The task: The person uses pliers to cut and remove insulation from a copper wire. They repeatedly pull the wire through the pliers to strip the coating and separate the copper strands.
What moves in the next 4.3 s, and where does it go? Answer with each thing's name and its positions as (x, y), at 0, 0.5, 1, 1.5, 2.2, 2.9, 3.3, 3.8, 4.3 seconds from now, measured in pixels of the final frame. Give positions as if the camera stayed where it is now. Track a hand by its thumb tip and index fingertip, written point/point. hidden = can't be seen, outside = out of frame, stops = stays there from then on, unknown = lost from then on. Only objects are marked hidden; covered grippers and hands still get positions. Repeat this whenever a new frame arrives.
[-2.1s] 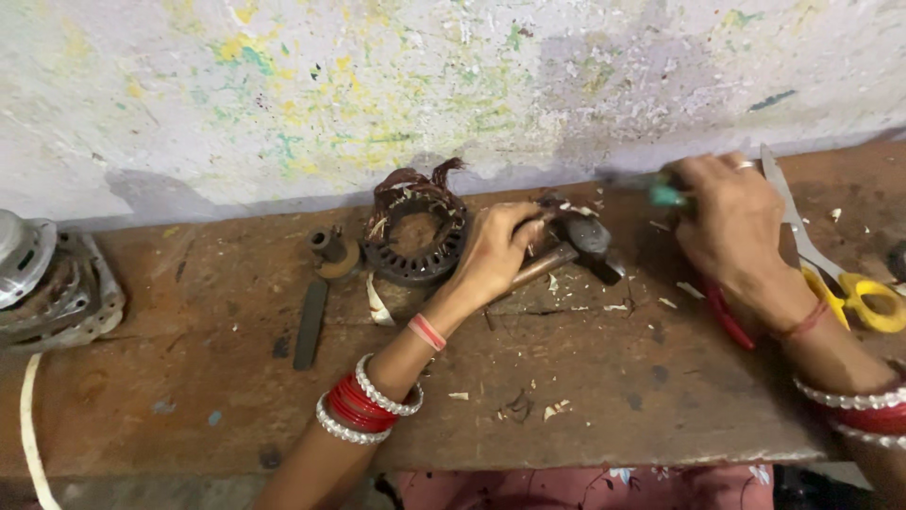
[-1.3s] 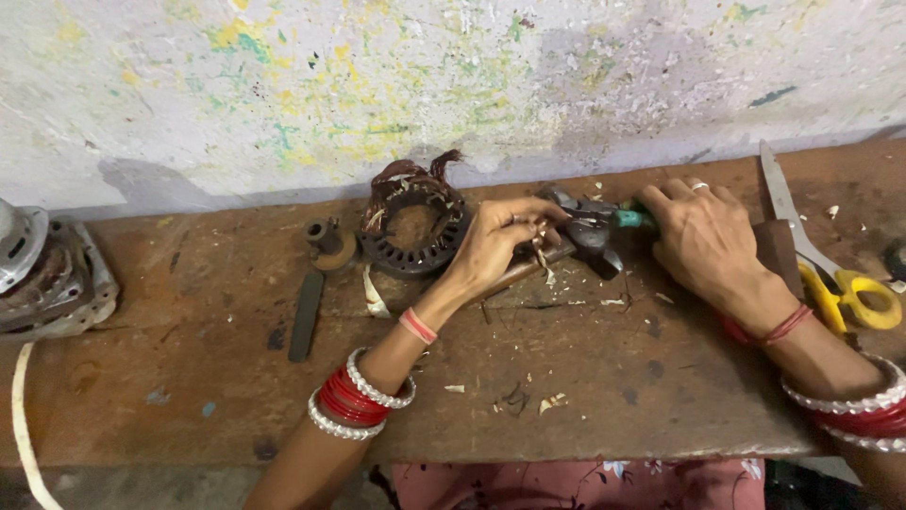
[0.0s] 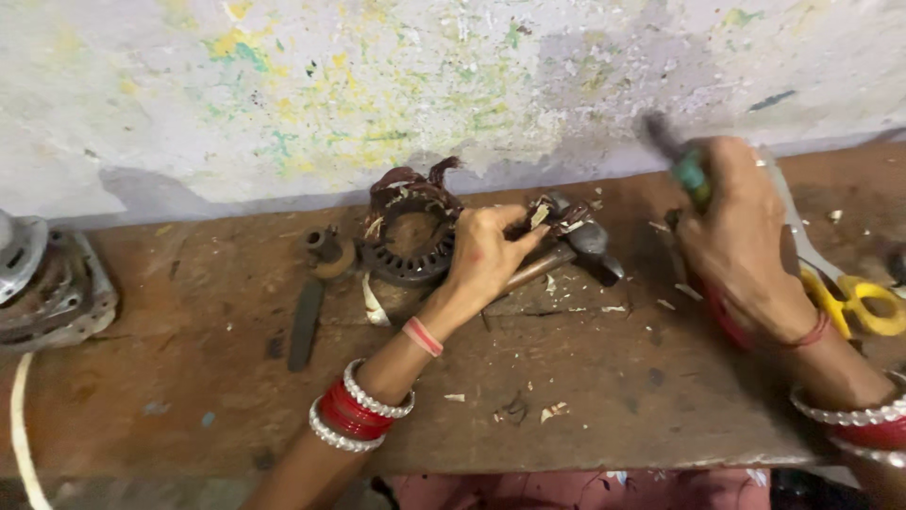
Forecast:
green-handled cutting pliers: (688, 170) (627, 219) (666, 180) (630, 216) (638, 203) (633, 210) (643, 206) (650, 210) (626, 236)
left hand: (541, 231)/(525, 217) (547, 254)/(549, 230) (548, 255)/(554, 253) (542, 248)/(558, 237) (534, 242)/(556, 224) (541, 232)/(553, 210) (547, 231)/(556, 214) (539, 227)/(553, 207) (532, 228)/(551, 206)
right hand: (695, 199)/(688, 167) (682, 228)/(659, 193) (672, 195)/(672, 162) (680, 214)/(659, 189) (680, 212)/(657, 175) (670, 238)/(642, 196) (638, 222)/(641, 223) (616, 239)/(612, 217) (601, 256)/(601, 239)

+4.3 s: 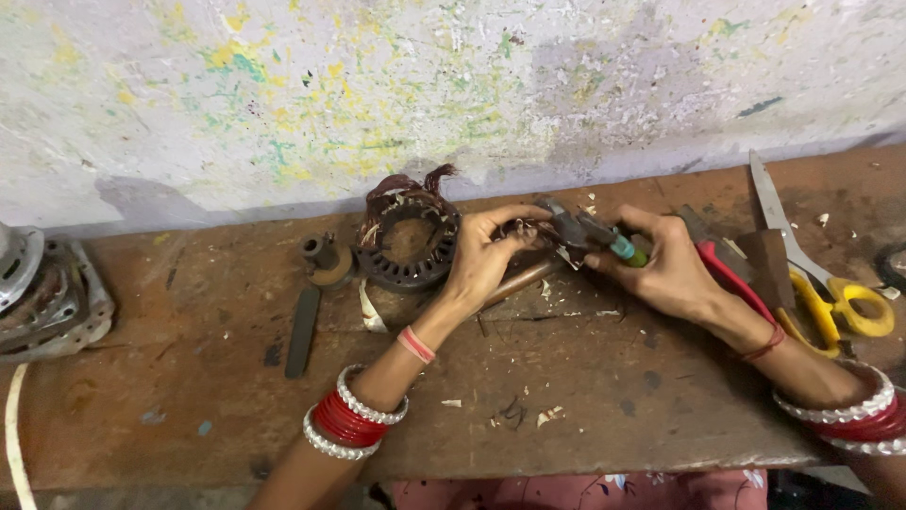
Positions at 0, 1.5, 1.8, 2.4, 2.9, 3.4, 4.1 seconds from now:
green-handled cutting pliers: (617, 244) (642, 214) (647, 211) (626, 241) (656, 202) (760, 152) (690, 186)
bundle of copper wire strands: (545, 235) (569, 253) (564, 256) (570, 247) (603, 240) (694, 165) (646, 197)
left hand: (527, 238)/(544, 216) (571, 268)/(577, 249) (546, 234)/(556, 227) (580, 258)/(580, 240) (574, 273)/(556, 201) (564, 265)/(559, 223) (559, 302)/(580, 289)
right hand: (594, 264)/(594, 247) (602, 249)/(608, 237) (609, 233)/(616, 239) (584, 279)/(580, 241) (607, 231)/(607, 212) (688, 158)/(706, 154) (637, 208)/(645, 207)

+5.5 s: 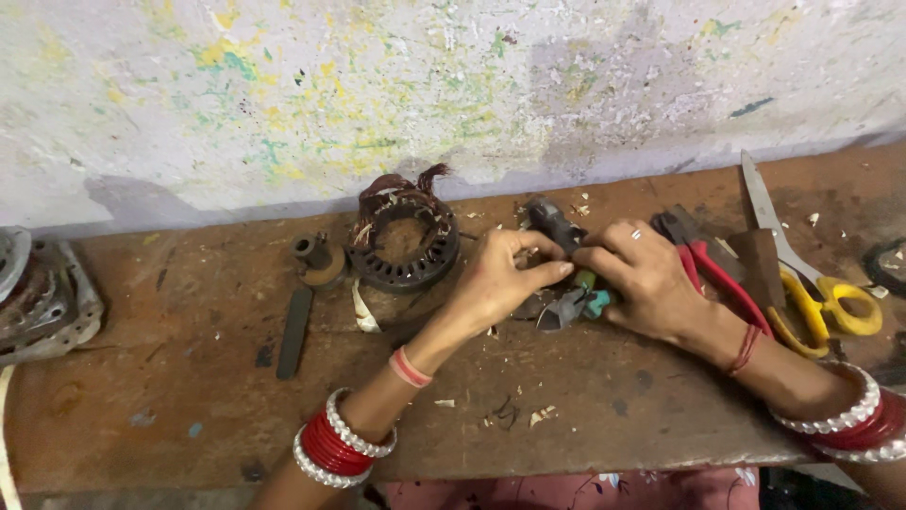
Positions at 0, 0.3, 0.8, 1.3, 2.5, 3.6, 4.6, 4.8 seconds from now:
green-handled cutting pliers: (592, 293) (594, 286) (638, 216) (615, 233) (628, 213) (677, 191) (642, 212) (682, 188)
bundle of copper wire strands: (566, 258) (558, 265) (543, 241) (539, 242) (541, 236) (552, 242) (537, 233) (538, 232)
left hand: (564, 273)/(562, 262) (558, 286)/(570, 263) (523, 257)/(526, 247) (517, 260)/(524, 247) (510, 260)/(533, 244) (495, 254)/(528, 246) (516, 252)/(524, 242) (521, 246)/(527, 236)
right hand: (605, 286)/(579, 254) (607, 283)/(585, 247) (649, 222)/(631, 194) (649, 254)/(628, 211) (659, 237)/(626, 189) (658, 197)/(647, 163) (673, 232)/(651, 189) (668, 187)/(669, 154)

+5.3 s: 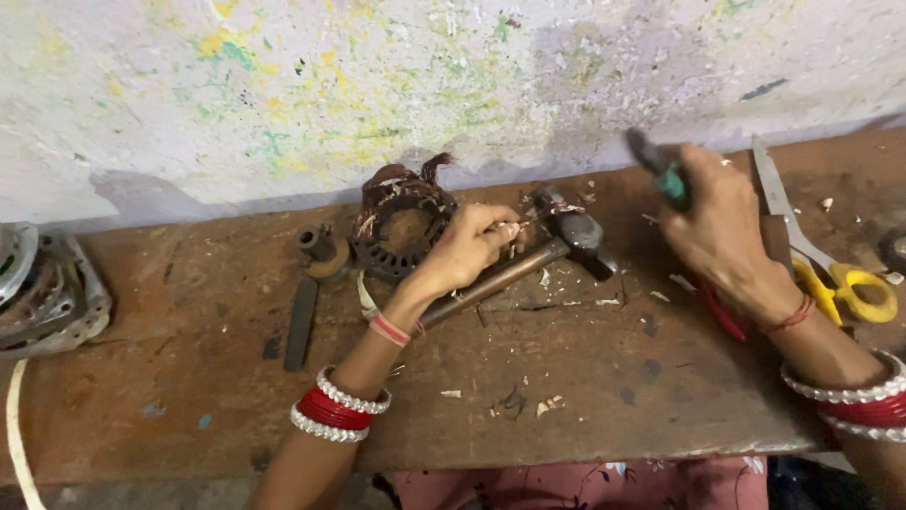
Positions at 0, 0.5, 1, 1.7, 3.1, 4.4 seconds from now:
green-handled cutting pliers: (668, 178) (636, 209) (671, 199) (633, 224) (691, 184) (669, 200)
left hand: (515, 228)/(520, 243) (509, 216)/(521, 220) stops
right hand: (674, 193)/(668, 170) (657, 220)/(633, 186) (664, 201)/(638, 179) (661, 205)/(635, 193) (693, 164)/(679, 154) (677, 185)/(665, 173)

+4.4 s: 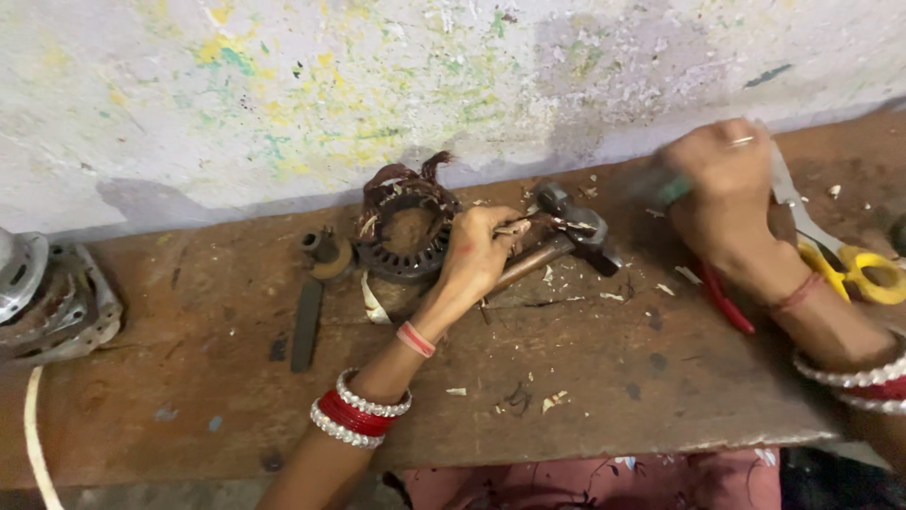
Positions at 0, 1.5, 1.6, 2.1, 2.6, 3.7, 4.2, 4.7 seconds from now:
green-handled cutting pliers: (671, 187) (688, 174) (633, 215) (688, 173) (651, 198) (674, 189) (657, 202) (631, 214)
right hand: (678, 171)/(666, 159) (654, 159)/(652, 152) (654, 183)/(637, 180) (655, 166)/(647, 161) (634, 176)/(650, 175) (649, 153)/(653, 169) (641, 170)/(647, 177) (647, 197)/(635, 186)

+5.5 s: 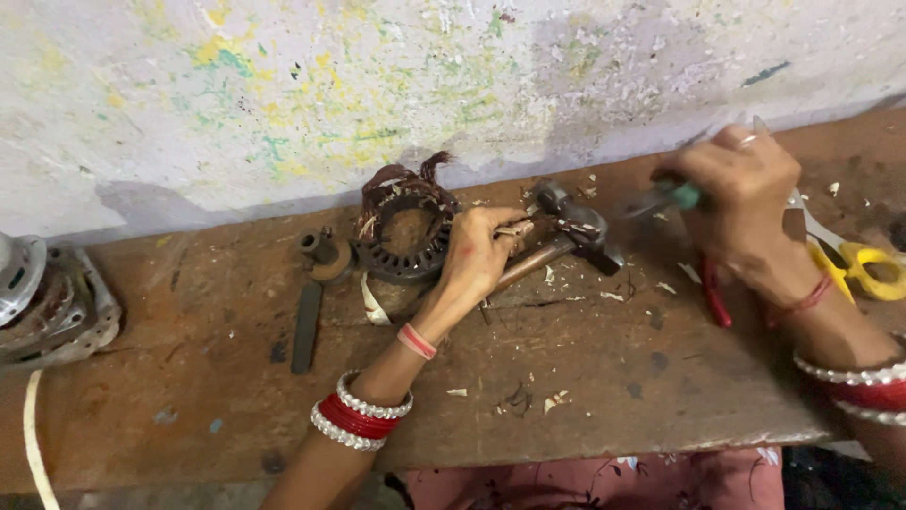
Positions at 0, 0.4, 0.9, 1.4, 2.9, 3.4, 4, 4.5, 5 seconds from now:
green-handled cutting pliers: (681, 194) (668, 190) (646, 201) (632, 215) (673, 209) (696, 206) stops
bundle of copper wire strands: (542, 224) (542, 224) (541, 225) (539, 225) (541, 202) (552, 204) (564, 223) (570, 236) (565, 245)
left hand: (511, 236)/(519, 213) (516, 233)/(519, 215) (513, 233)/(520, 212) (518, 233)/(520, 214) (525, 211)/(526, 190) (528, 215)/(531, 196) (558, 239)/(547, 217) (563, 247)/(546, 232) (559, 257)/(541, 247)
right hand: (650, 168)/(659, 172) (639, 171)/(645, 171) (634, 188)/(646, 186) (639, 194)/(636, 189) (638, 228)/(629, 162) (617, 211)/(606, 194) (597, 234)/(596, 212) (583, 253)/(576, 231) (591, 254)/(583, 234)

